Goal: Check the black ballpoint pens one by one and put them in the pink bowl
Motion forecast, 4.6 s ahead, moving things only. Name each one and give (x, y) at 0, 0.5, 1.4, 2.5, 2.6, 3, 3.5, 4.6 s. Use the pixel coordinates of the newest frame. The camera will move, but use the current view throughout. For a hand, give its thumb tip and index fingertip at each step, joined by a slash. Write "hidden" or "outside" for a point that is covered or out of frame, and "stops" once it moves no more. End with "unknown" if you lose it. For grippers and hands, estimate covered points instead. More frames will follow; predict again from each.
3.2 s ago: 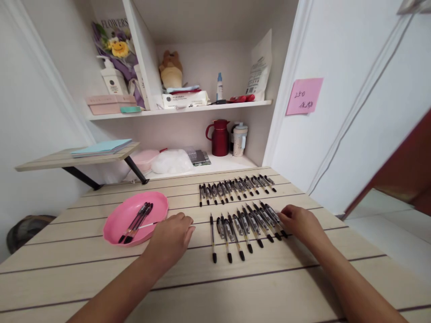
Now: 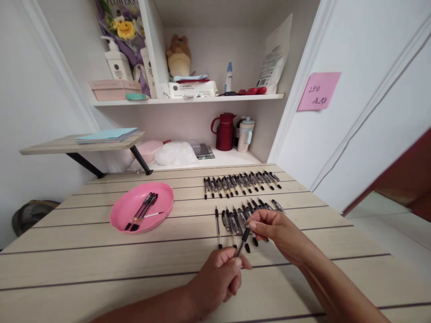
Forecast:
black ballpoint pen: (241, 245) (241, 244) (241, 244) (239, 242) (239, 242) (234, 236) (230, 228) (223, 222)
clear and black pen cap: (277, 205) (277, 205) (277, 205) (277, 205) (277, 205) (265, 186) (242, 196) (233, 206)
left hand: (242, 260)/(248, 267) (242, 260)/(246, 268) (242, 260)/(247, 268) (241, 258)/(245, 266) (241, 258)/(245, 266) (237, 251)/(241, 259) (232, 245)/(237, 253) (225, 234)/(230, 238)
right hand: (249, 224)/(251, 229) (253, 217)/(244, 219) (248, 224)/(244, 222) (264, 197)/(266, 201) (272, 198)/(276, 198) (261, 195)/(263, 196) (238, 199)/(237, 196) (231, 209)/(228, 207)

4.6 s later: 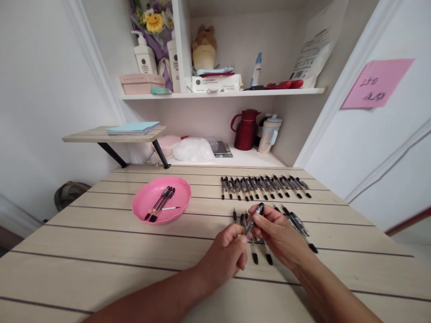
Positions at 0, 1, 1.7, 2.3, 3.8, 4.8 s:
black ballpoint pen: (249, 227) (161, 200) (155, 201) stops
black ballpoint pen: (302, 229) (302, 229) (302, 229) (302, 227) (264, 236) (264, 238)
left hand: (247, 240)/(251, 244) (154, 209)/(155, 206) (222, 227)/(229, 230) (271, 277)/(277, 280) (263, 249)/(270, 249) (264, 250)/(270, 249)
right hand: (256, 214)/(251, 211) (288, 196)/(278, 199) (307, 212)/(310, 219) (313, 238)/(316, 244) (295, 210)/(294, 206) (280, 219)/(277, 210)

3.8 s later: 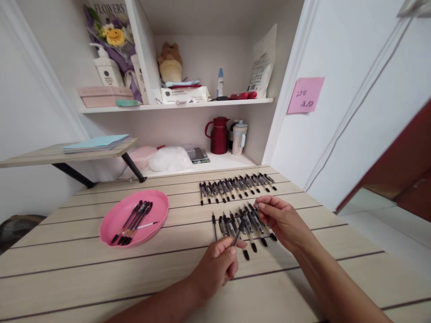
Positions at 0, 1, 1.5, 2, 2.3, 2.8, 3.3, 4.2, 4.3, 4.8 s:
clear and black pen cap: hidden hidden hidden hidden hidden hidden hidden (261, 193) (254, 193) (248, 199)
right hand: (258, 206)/(258, 202) (247, 217)/(246, 209) (249, 221)/(244, 217) (254, 216)/(244, 214) (253, 217)/(245, 217) (250, 219)/(248, 220) (252, 218)/(244, 217) (260, 200)/(259, 199) (252, 194)/(252, 194) (245, 201)/(245, 199)

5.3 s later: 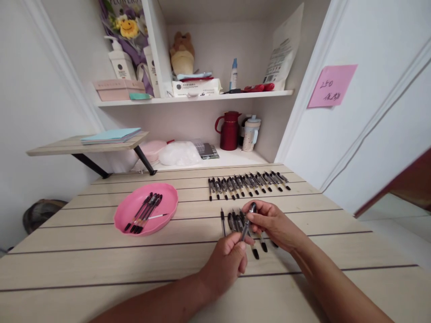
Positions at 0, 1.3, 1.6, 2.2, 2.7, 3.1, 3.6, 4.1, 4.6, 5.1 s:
black ballpoint pen: (245, 230) (148, 202) (147, 201) (150, 212) stops
black ballpoint pen: (275, 225) (275, 225) (275, 225) (278, 225) (254, 222) (232, 238) (243, 244) (248, 244) stops
left hand: (246, 244)/(253, 245) (148, 213)/(149, 215) (155, 211)/(150, 213) (207, 218)/(209, 216) (240, 228)/(241, 226) (233, 233)/(236, 241) (243, 248)/(247, 257) (247, 253)/(249, 261) stops
right hand: (248, 215)/(246, 211) (277, 192)/(264, 191) unknown

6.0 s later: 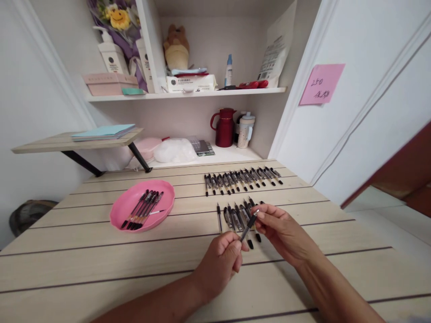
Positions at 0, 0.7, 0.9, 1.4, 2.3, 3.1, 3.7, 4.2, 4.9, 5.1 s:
black ballpoint pen: (245, 232) (244, 232) (245, 231) (243, 230) (240, 225) (185, 181) (204, 194) (222, 208) stops
clear and black pen cap: hidden hidden hidden hidden (264, 198) (192, 231) (222, 191) (246, 184) (235, 195) (234, 196)
left hand: (241, 243)/(245, 252) (240, 241)/(245, 251) (240, 242)/(245, 251) (238, 241)/(243, 249) (236, 237)/(240, 245) (188, 190)/(192, 193) (202, 203)/(206, 209) (216, 217)/(219, 225) (221, 219)/(228, 221) (220, 222)/(228, 222)
right hand: (257, 213)/(254, 212) (255, 214)/(256, 216) (256, 213)/(251, 210) (253, 212)/(255, 215) (268, 200)/(265, 198) (218, 218)/(214, 219) (227, 196)/(221, 192) (249, 185)/(249, 174) (233, 198)/(231, 195) (230, 197)/(232, 198)

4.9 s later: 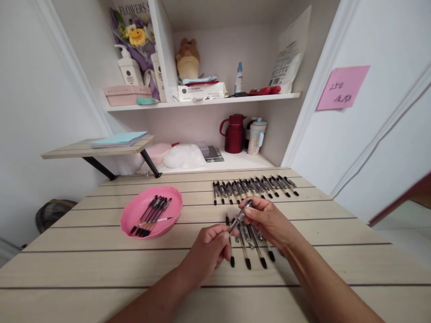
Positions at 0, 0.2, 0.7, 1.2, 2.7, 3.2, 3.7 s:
black ballpoint pen: (234, 224) (232, 224) (232, 221) (231, 223) (157, 193) (215, 225) (214, 227)
clear and black pen cap: (245, 208) (244, 209) (240, 208) (237, 211) (163, 186) (223, 221) (222, 224)
left hand: (230, 233)/(238, 235) (229, 236)/(238, 236) (228, 231)/(235, 233) (228, 235)/(228, 234) (157, 195)/(160, 189) (217, 228)/(225, 227) (215, 229)/(221, 237)
right hand: (243, 210)/(241, 207) (240, 209)/(242, 210) (244, 206)/(238, 200) (236, 209)/(235, 209) (253, 197)/(245, 199) (231, 211)/(222, 212) (227, 213)/(221, 219)

